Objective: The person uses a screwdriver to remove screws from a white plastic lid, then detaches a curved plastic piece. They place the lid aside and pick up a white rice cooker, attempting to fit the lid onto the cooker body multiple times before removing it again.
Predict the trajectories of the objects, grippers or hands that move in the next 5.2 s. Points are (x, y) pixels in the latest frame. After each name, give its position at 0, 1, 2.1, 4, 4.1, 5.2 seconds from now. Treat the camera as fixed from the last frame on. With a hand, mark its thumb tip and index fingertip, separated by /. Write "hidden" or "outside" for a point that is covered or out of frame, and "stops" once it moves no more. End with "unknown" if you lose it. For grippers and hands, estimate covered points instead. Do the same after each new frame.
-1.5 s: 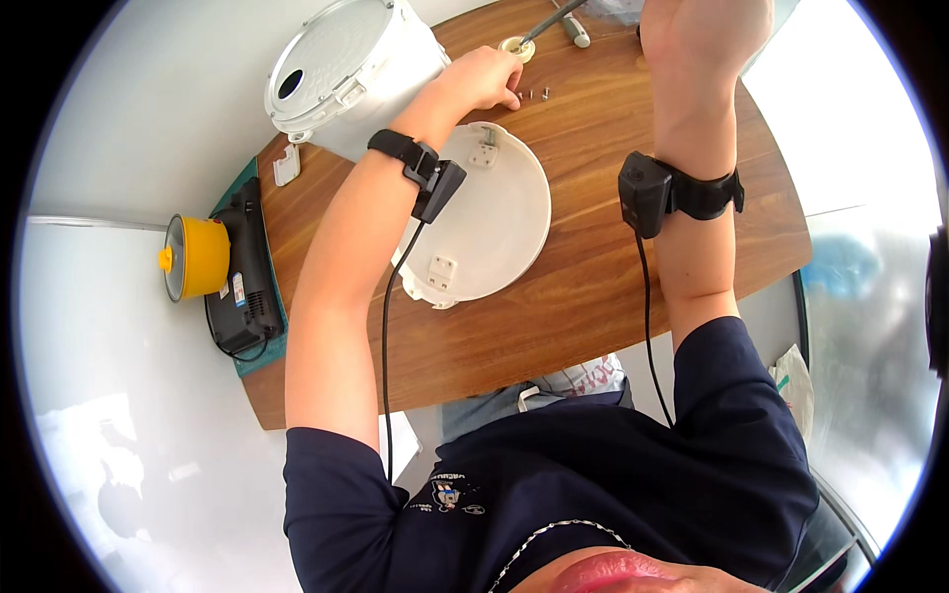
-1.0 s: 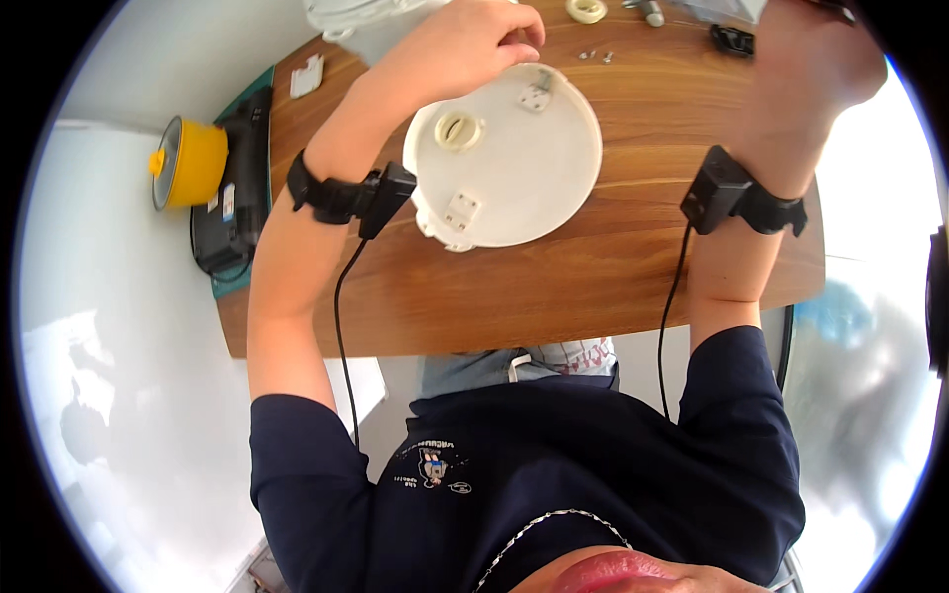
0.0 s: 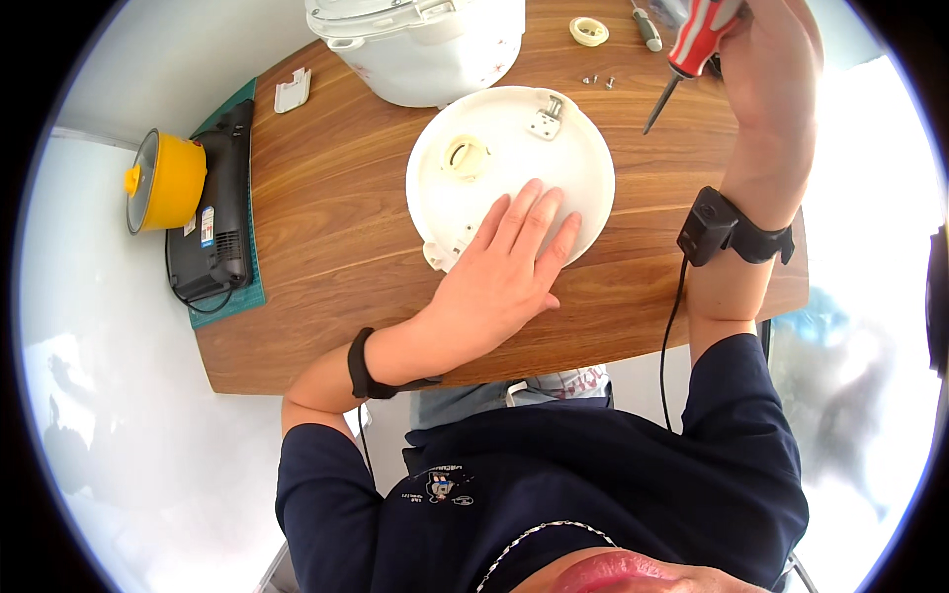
stars-and-stripes screwdriver: (703, 33) (687, 68) (593, 138) (625, 88) (622, 88) (546, 118)
round white plastic lid: (510, 178) (401, 75) (274, 54) (274, 87) (274, 87) (298, 88)
curved white plastic handle: hidden (486, 66) (546, 34) (607, 12) (603, 11) (498, 39)
left hand: (549, 301)/(581, 223) (377, 187)/(350, 141) (229, 154)/(206, 98) (301, 113)/(313, 67) (302, 112)/(315, 66) (343, 77)/(334, 58)
right hand: outside outside (500, 53)/(501, 46) outside outside (450, 54)/(468, 36)

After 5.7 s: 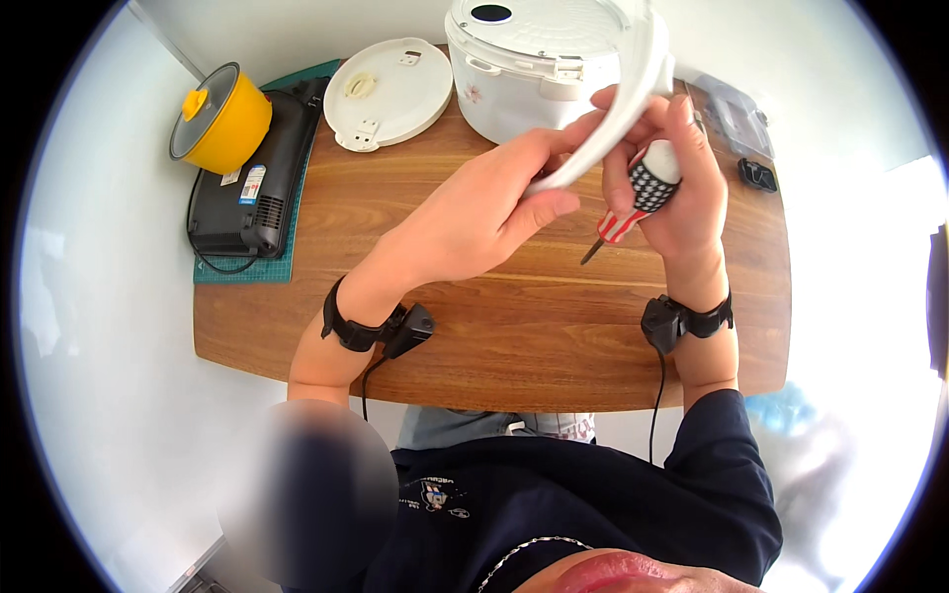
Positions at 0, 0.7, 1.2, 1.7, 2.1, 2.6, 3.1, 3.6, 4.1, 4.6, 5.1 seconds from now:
stars-and-stripes screwdriver: (632, 206) (635, 213) (642, 217) (624, 241) (627, 245) (631, 245) (634, 233) (635, 217) (667, 176) (664, 167) (638, 168)
curved white plastic handle: (620, 119) (643, 157) (624, 170) (627, 211) (626, 217) (622, 220) (617, 194) (620, 169) (615, 152) stops
left hand: (580, 208)/(583, 147) (577, 232)/(591, 163) (568, 218)/(585, 152) (567, 244)/(593, 176) (565, 252)/(594, 182) (569, 253)/(598, 185) (576, 239)/(595, 169) (578, 233)/(576, 185) (572, 210)/(573, 152) (568, 181)/(571, 103) (586, 226)/(601, 150)
right hand: (682, 97)/(593, 90) (724, 127)/(625, 119) (725, 139)/(623, 89) (723, 215)/(664, 207) (734, 211)/(670, 226) (724, 244)/(660, 228) (734, 153)/(622, 193) (713, 109)/(601, 150) (720, 94)/(651, 66) (715, 83)/(661, 72) (660, 83)/(601, 73)

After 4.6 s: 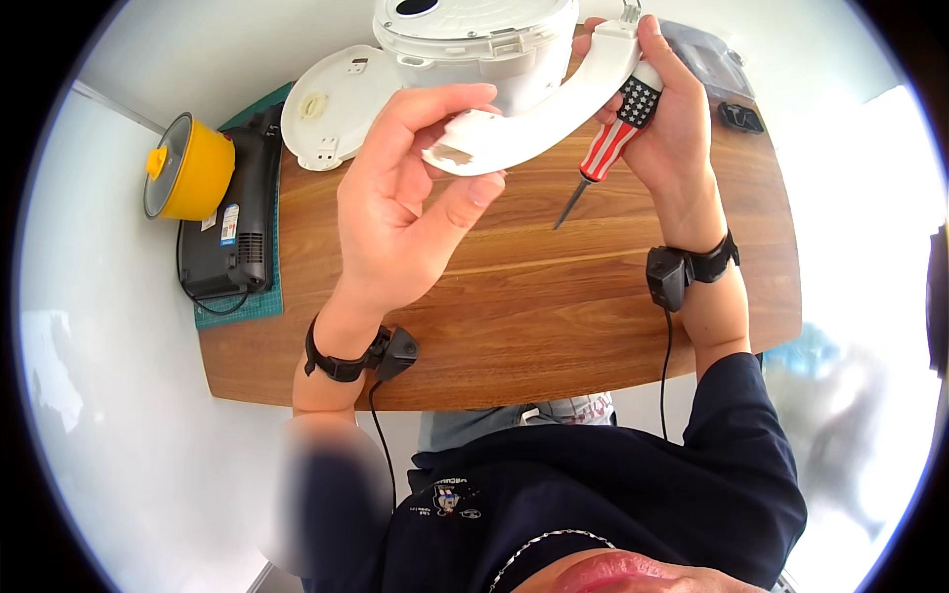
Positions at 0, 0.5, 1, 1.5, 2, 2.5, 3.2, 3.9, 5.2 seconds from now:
stars-and-stripes screwdriver: (620, 129) (595, 135) (594, 136) (637, 105) (595, 143) (557, 195) (546, 221) (534, 221) (527, 213)
curved white plastic handle: (555, 119) (556, 124) (558, 135) (578, 87) (584, 91) (554, 95) (554, 109) (549, 115) (538, 116)
left hand: (497, 175)/(486, 90) (524, 218)/(521, 134) (532, 236)/(527, 144) (494, 173)/(526, 109) (522, 205)/(539, 115) (469, 162)/(500, 98) (469, 173)/(504, 116) (465, 165)/(486, 112) (455, 155)/(479, 116)
right hand: (656, 27)/(595, 29) (598, 41)/(535, 45) (596, 43)/(530, 47) (715, 33)/outside (625, 38)/(580, 31) (505, 125)/(498, 137) (492, 151)/(481, 162) (480, 144)/(471, 161) (486, 130)/(475, 161)

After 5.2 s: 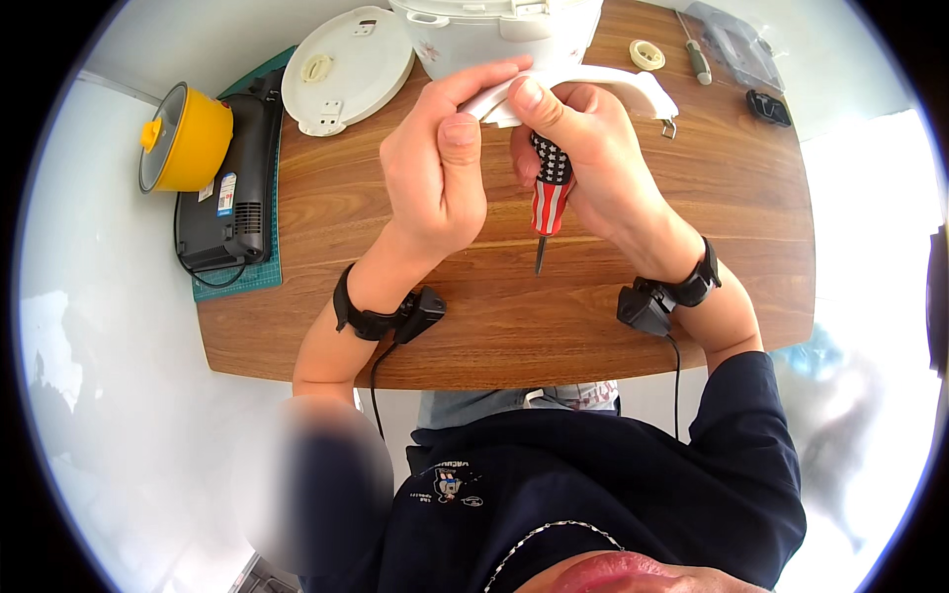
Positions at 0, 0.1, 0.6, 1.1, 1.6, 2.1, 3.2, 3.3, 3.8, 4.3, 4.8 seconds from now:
stars-and-stripes screwdriver: (553, 182) (556, 178) (559, 163) (561, 163) (572, 158) (574, 165) (628, 136) (635, 136) (718, 102) (797, 99) (805, 102)
curved white plastic handle: (571, 77) (576, 70) (570, 67) (593, 83) (616, 71) (606, 77) (290, 46) (316, 53) (380, 86) stops
left hand: (476, 110)/(505, 70) (513, 118)/(514, 66) (517, 128)/(478, 57) (506, 132)/(487, 59) (540, 133)/(500, 53) (537, 129)/(488, 56) (290, 66)/(278, 64) (314, 75)/(299, 71) (342, 93)/(330, 82) (470, 81)/(480, 62) (639, 90)/(648, 70)
right hand: (514, 85)/(496, 121) (525, 77)/(500, 111) (559, 67)/(526, 41) (561, 108)/(578, 68) (572, 66)/(565, 44) (585, 57)/(555, 71) (654, 7)/(564, 16) (670, 4)/(570, 11) (766, 6)/outside unknown

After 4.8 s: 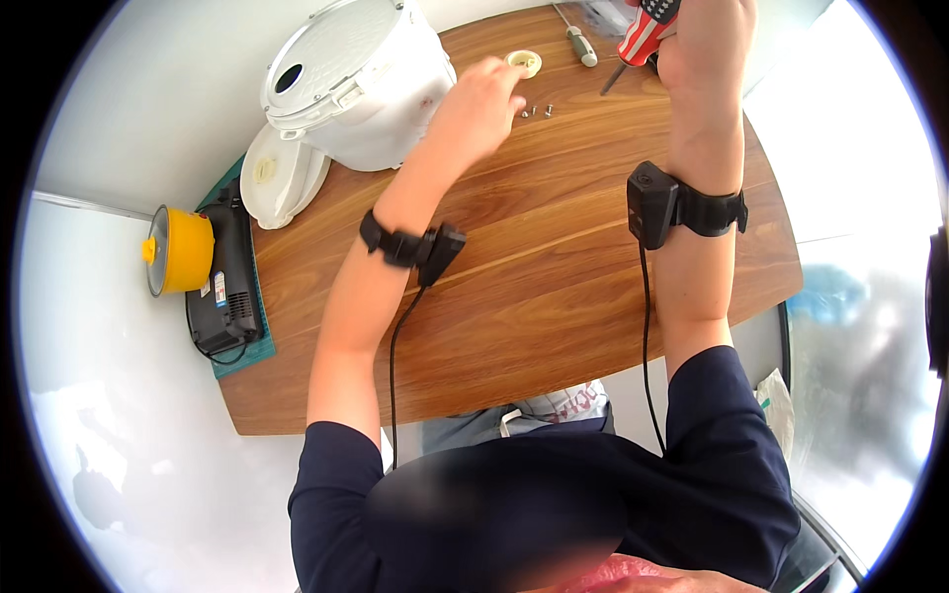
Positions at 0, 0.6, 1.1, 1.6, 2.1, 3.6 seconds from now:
stars-and-stripes screwdriver: (648, 25) (661, 32) (665, 44) (660, 45) (654, 47) (605, 30)
small cream plastic ring: (523, 64) (532, 45) stops
small metal screws: (537, 111) (537, 111) (543, 112) (552, 108) (552, 102) (517, 55)
left hand: (520, 98)/(524, 75) (533, 43)/(525, 39) (533, 118)/(530, 97) (555, 115)/(552, 105) (549, 104)/(547, 100) (440, 104)/(440, 84)

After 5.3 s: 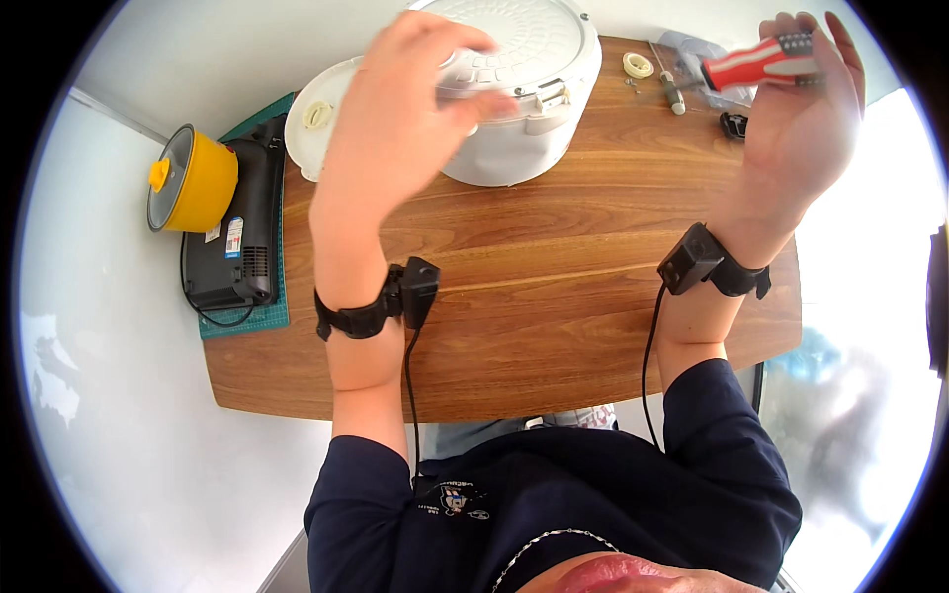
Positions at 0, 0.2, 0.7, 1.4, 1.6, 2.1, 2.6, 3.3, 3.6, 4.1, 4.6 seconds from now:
stars-and-stripes screwdriver: (764, 64) (719, 110) (663, 110) (645, 94) (651, 102) (609, 128) (599, 131) stops
left hand: (500, 94)/(487, 50) (433, 32)/(406, 3) (363, 21)/(366, 31) (348, 27)/(337, 44) (366, 25)/(354, 28) (388, 33)/(385, 32) (372, 35)/(384, 29) (387, 30)/(395, 33) (362, 27)/(367, 37) (413, 14)/(442, 28) outside

